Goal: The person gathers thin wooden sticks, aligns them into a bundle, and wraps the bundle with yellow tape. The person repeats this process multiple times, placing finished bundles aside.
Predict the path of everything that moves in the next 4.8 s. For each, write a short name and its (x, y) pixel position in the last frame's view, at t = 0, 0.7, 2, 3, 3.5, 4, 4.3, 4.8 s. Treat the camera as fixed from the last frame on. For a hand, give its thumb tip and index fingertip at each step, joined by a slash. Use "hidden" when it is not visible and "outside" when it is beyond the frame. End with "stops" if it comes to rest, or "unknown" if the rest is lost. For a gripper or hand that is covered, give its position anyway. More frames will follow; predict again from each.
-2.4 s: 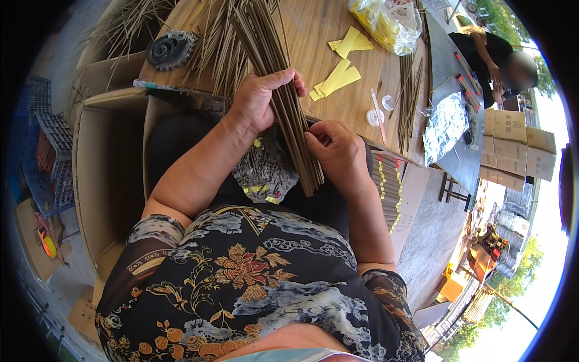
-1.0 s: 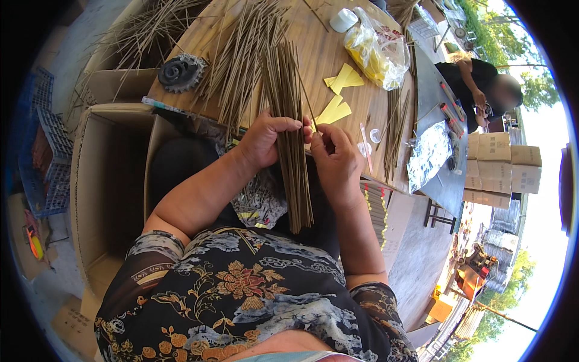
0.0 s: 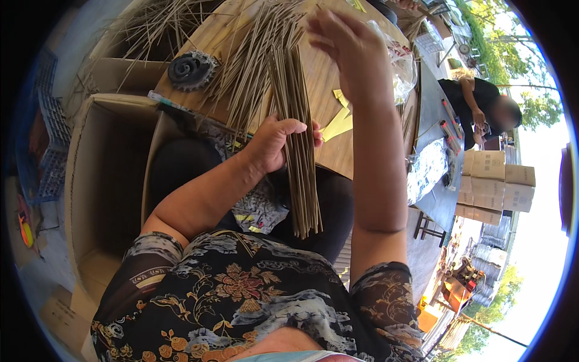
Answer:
bundle of thin wooden sticks: (298, 140) (296, 141) (295, 144) (302, 108) (361, 84) (360, 80) (360, 82) (355, 152)
left hand: (302, 126)/(311, 119) (304, 128)/(310, 118) (308, 129)/(310, 117) (328, 107)/(329, 81) (382, 108)/(387, 73) (383, 107)/(388, 91) (394, 102)/(393, 89) (395, 123)/(388, 116)
right hand: (326, 22)/(316, 15) (315, 128)/(321, 132) unknown

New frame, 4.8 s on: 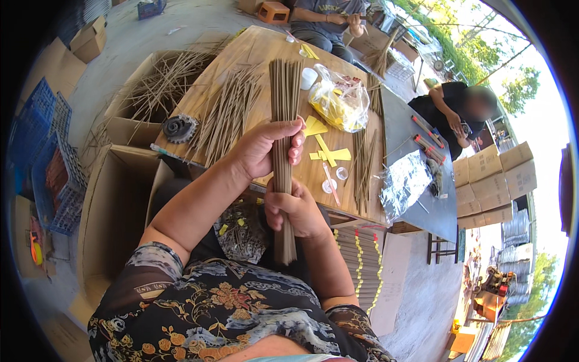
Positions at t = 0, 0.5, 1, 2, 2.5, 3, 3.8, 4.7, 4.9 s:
bundle of thin wooden sticks: (282, 158) (272, 158) (267, 167) (255, 188) (261, 187) (260, 187) (255, 183) (248, 183) (244, 179)
left hand: (301, 126)/(300, 124) (291, 126)/(288, 134) (280, 118)/(277, 126) (240, 85)/(249, 93) (255, 109)/(272, 115) (255, 111)/(262, 126) (264, 123)/(260, 134) (249, 116)/(246, 130) (243, 104)/(240, 115)
right hand: (269, 194)/(270, 189) (258, 193)/(263, 196) (257, 201)/(263, 201) (249, 225)/(257, 225) (254, 228)/(259, 227) (253, 224)/(258, 224) (247, 214)/(255, 216) (242, 221)/(248, 224) (241, 221)/(248, 221)

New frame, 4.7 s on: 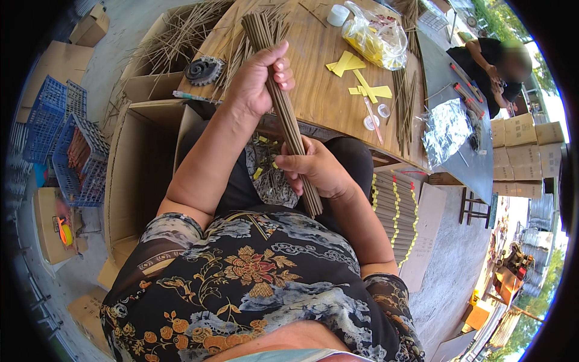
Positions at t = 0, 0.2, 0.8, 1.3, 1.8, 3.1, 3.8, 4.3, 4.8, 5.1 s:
bundle of thin wooden sticks: (285, 113) (280, 110) (274, 106) (279, 104) (274, 108) (260, 99) (253, 82) (228, 80) (236, 78) (239, 81)
left hand: (281, 43)/(279, 57) (274, 31)/(271, 43) (264, 30)/(257, 40) (287, 54)/(281, 66) (275, 53)/(272, 66) (258, 53)/(255, 71) (239, 37)/(239, 49) (192, 45)/(198, 57) (225, 44)/(224, 57) (230, 49)/(229, 60)
right hand: (279, 156)/(286, 160) (278, 157)/(286, 158) (282, 157)/(293, 156) (277, 154)/(287, 156) (274, 158)/(284, 161) (271, 152)/(285, 144) (295, 124)/(301, 123) (334, 143)/(331, 136) outside (233, 60)/(244, 58)

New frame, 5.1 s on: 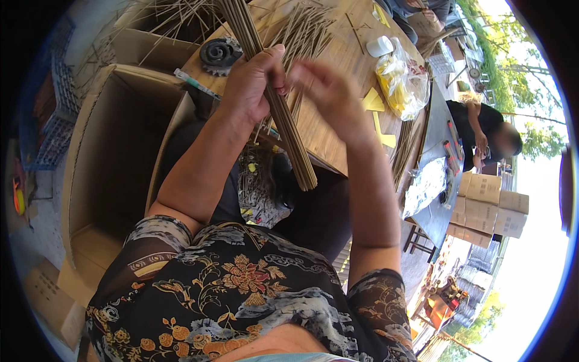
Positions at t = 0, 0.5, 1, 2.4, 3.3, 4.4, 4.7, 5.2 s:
bundle of thin wooden sticks: (274, 95) (290, 127) (285, 124) (284, 121) (289, 119) (273, 102) (267, 100) (274, 107)
few thin wooden sticks: hidden hidden hidden hidden hidden (305, 141) (341, 101) hidden
left hand: (281, 49)/(273, 62) (303, 67)/(298, 80) (293, 56)/(287, 72) (295, 61)/(289, 78) (304, 69)/(297, 92) (262, 39)/(265, 64) (265, 38)/(261, 60) (282, 50)/(277, 69)
right hand: (290, 75)/(293, 71) (281, 164)/(288, 168) (279, 162)/(290, 165) (274, 166)/(282, 172) (289, 152)/(300, 150) (340, 193)/(342, 187) (354, 160)/(346, 162) (311, 91)/(313, 92)

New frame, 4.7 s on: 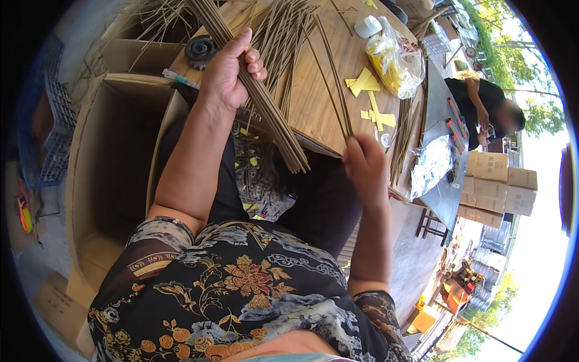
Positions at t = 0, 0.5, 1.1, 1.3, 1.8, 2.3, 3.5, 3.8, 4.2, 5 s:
bundle of thin wooden sticks: (255, 88) (262, 93) (276, 112) (282, 114) (276, 122) (293, 136) (287, 177) (282, 173) (241, 132) (215, 99)
few thin wooden sticks: hidden hidden hidden hidden hidden hidden hidden hidden (295, 189) (331, 149)
left hand: (245, 28)/(244, 49) (264, 36)/(260, 56) (282, 47)/(279, 66) (294, 54)/(287, 72) (273, 41)/(271, 59) (317, 75)/(301, 108) (327, 136)/(314, 165) (296, 103)/(289, 142) (211, 41)/(211, 71) (175, 34)/(176, 58)
right hand: (352, 141)/(345, 144) (301, 76)/(304, 77) (267, 157)/(275, 160) (267, 153)/(272, 160) (267, 159)/(278, 170) (280, 195)/(288, 197) (307, 220)/(315, 212) (300, 223)/(302, 214) (313, 222)/(314, 217) (345, 195)/(346, 192)

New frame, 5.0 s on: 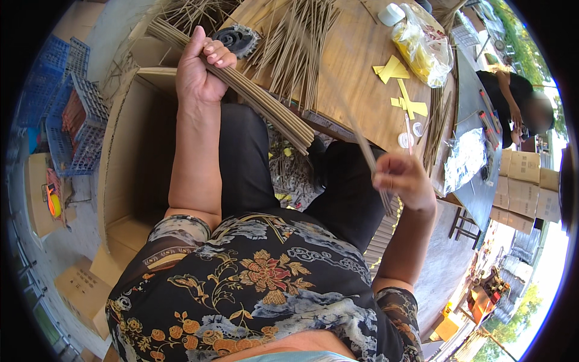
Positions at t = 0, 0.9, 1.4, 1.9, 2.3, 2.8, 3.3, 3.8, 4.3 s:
bundle of thin wooden sticks: (241, 85) (301, 110) (328, 137) (348, 165) (413, 103) (414, 76) (420, 73) (431, 71) (432, 68)
left hand: (197, 28)/(200, 49) (308, 46)/(305, 71) (358, 65)/(340, 92) (390, 58)/(368, 85) (475, 121)/(447, 120) (459, 93)/(447, 88) (476, 83)/(458, 81) (504, 56)/(492, 68) (515, 65)/(494, 59)
right hand: (372, 178)/(374, 176) (287, 152)/(306, 158) (304, 174)/(316, 173) (326, 199)/(333, 204) (356, 128)/(361, 115) (371, 83)/(374, 72) (372, 79)/(377, 65) (376, 68)/(377, 73) (376, 67)/(376, 68)

